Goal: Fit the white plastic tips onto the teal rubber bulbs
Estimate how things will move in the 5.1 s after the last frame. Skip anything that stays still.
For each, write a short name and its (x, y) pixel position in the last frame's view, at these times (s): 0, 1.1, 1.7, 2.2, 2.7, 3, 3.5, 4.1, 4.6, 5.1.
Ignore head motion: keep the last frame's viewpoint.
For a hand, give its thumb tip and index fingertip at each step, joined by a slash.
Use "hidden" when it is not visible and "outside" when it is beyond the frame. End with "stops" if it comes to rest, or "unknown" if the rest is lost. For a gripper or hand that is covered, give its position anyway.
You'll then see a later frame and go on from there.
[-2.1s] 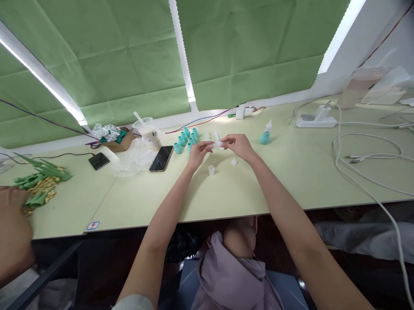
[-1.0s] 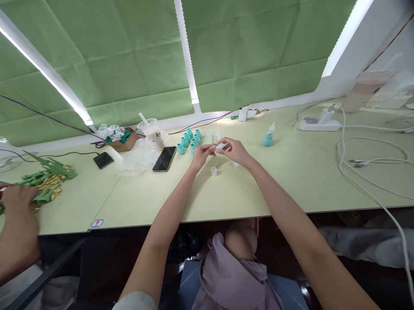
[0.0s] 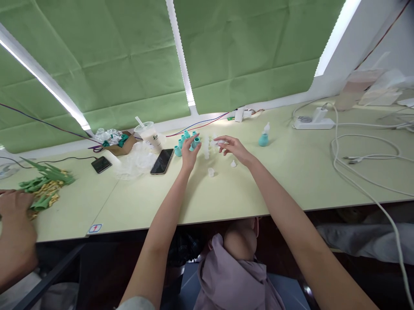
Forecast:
teal rubber bulb: (195, 144) (209, 151) (211, 154) (206, 149) (217, 148) (231, 139) (239, 140) (246, 140) (236, 128) (236, 129)
white plastic tip: (221, 143) (219, 145) (220, 149) (208, 137) (220, 140) (235, 129) (241, 131) (247, 131) (242, 124) (237, 119)
left hand: (200, 143)/(199, 135) (217, 150)/(215, 143) (219, 153)/(218, 146) (207, 141)/(211, 142) (197, 141)/(205, 136) (187, 140)/(196, 141) (195, 142)/(202, 146) (197, 145)/(203, 149) stops
right hand: (218, 144)/(215, 141) (216, 147)/(215, 145) (216, 151)/(215, 149) (214, 147)/(214, 132) (216, 148)/(217, 145) (228, 139)/(229, 137) (237, 140)/(239, 141) (243, 139)/(247, 135) (237, 128)/(238, 125) (239, 129)/(242, 117)

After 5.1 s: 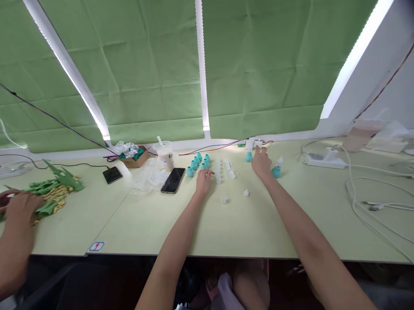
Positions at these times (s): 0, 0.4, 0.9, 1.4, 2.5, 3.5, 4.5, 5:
teal rubber bulb with white tip: (276, 171) (276, 169) (255, 156) (256, 160) stops
white plastic tip: (246, 193) (246, 193) (246, 193) (246, 193) (243, 185) (240, 170) (219, 171) (223, 174)
left hand: (210, 169)/(214, 174) (211, 170)/(215, 174) (211, 169)/(215, 174) (212, 170)/(216, 174) (224, 176)/(221, 175) (223, 184)/(222, 178) (221, 174)/(221, 167) (225, 175)/(226, 171)
right hand: (253, 157)/(256, 146) (273, 167)/(285, 159) (253, 161)/(255, 157) (252, 165)/(263, 154) (241, 188)/(239, 185) (239, 171)/(237, 169) (239, 175)/(236, 175) (232, 167)/(231, 165)

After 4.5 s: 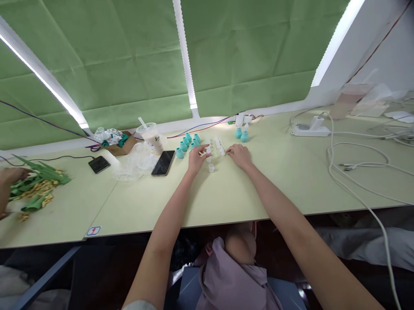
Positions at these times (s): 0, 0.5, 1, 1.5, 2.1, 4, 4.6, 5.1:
white plastic tip: (208, 151) (212, 153) (213, 151) (215, 152) (217, 153) hidden (250, 149) (250, 149)
left hand: (210, 153)/(209, 146) (214, 153)/(214, 150) (214, 152)/(212, 147) (215, 152)/(213, 152) (215, 152)/(215, 153) (197, 149)/(197, 146) (196, 151)/(196, 143) (211, 156)/(210, 150)
right hand: (228, 153)/(226, 153) (220, 144)/(219, 143) (215, 149)/(214, 145) (216, 151)/(217, 151) (218, 153)/(219, 152) (251, 147)/(248, 143) (228, 148)/(225, 146) (219, 154)/(217, 157)

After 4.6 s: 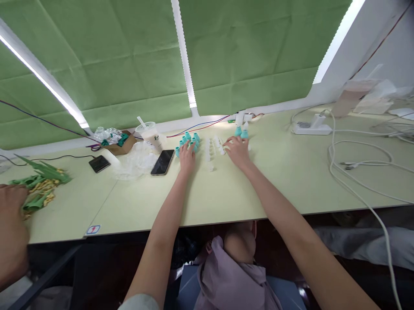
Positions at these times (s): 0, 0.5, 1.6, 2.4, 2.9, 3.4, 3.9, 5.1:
white plastic collar: (210, 158) (208, 156) (209, 151) (210, 150) (212, 152) (212, 149) (213, 149) (202, 147)
left hand: (195, 150)/(195, 143) (210, 155)/(209, 149) (213, 152)/(209, 148) (214, 149)/(209, 148) (215, 151)/(208, 149) (211, 149)/(211, 147) (213, 150)/(212, 147) (201, 143)/(201, 140)
right hand: (227, 147)/(224, 145) (218, 154)/(217, 157) (214, 148)/(212, 148) (212, 150)/(212, 145) (214, 152)/(211, 148) (215, 149)/(212, 148) (216, 149)/(213, 148) (246, 148)/(244, 147)

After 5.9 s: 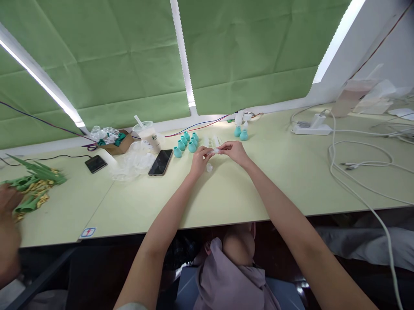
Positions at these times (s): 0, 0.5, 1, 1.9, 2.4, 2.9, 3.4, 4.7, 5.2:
teal rubber bulb: (192, 147) (192, 147) (192, 147) (194, 147) (206, 149) (208, 150) (207, 152) (208, 156) (210, 157)
left hand: (215, 153)/(215, 151) (218, 155)/(218, 153) (208, 148)/(210, 149) (200, 150)/(198, 152) (211, 150)/(210, 146) (214, 152)/(211, 149) (213, 152)/(209, 149) (218, 156)/(214, 153) (219, 157)/(215, 153)

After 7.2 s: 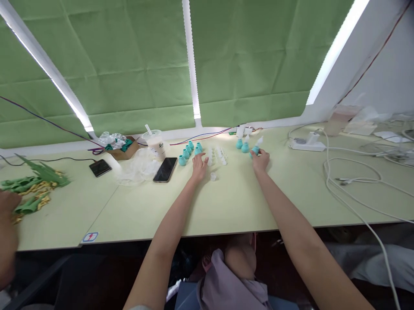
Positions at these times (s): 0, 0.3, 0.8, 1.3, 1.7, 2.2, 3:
white plastic collar: (213, 177) (213, 177) (213, 177) (213, 177) (216, 161) (211, 159) (212, 160)
left hand: (206, 157)/(206, 154) (207, 158)/(206, 155) (207, 158)/(208, 157) (207, 158)/(207, 156) (214, 159)/(215, 158) stops
right hand: (252, 151)/(255, 150) (250, 153)/(252, 150) (248, 152)/(253, 148) (219, 165)/(218, 160) (216, 164)/(215, 158) (234, 154)/(229, 151) (229, 160)/(228, 162)

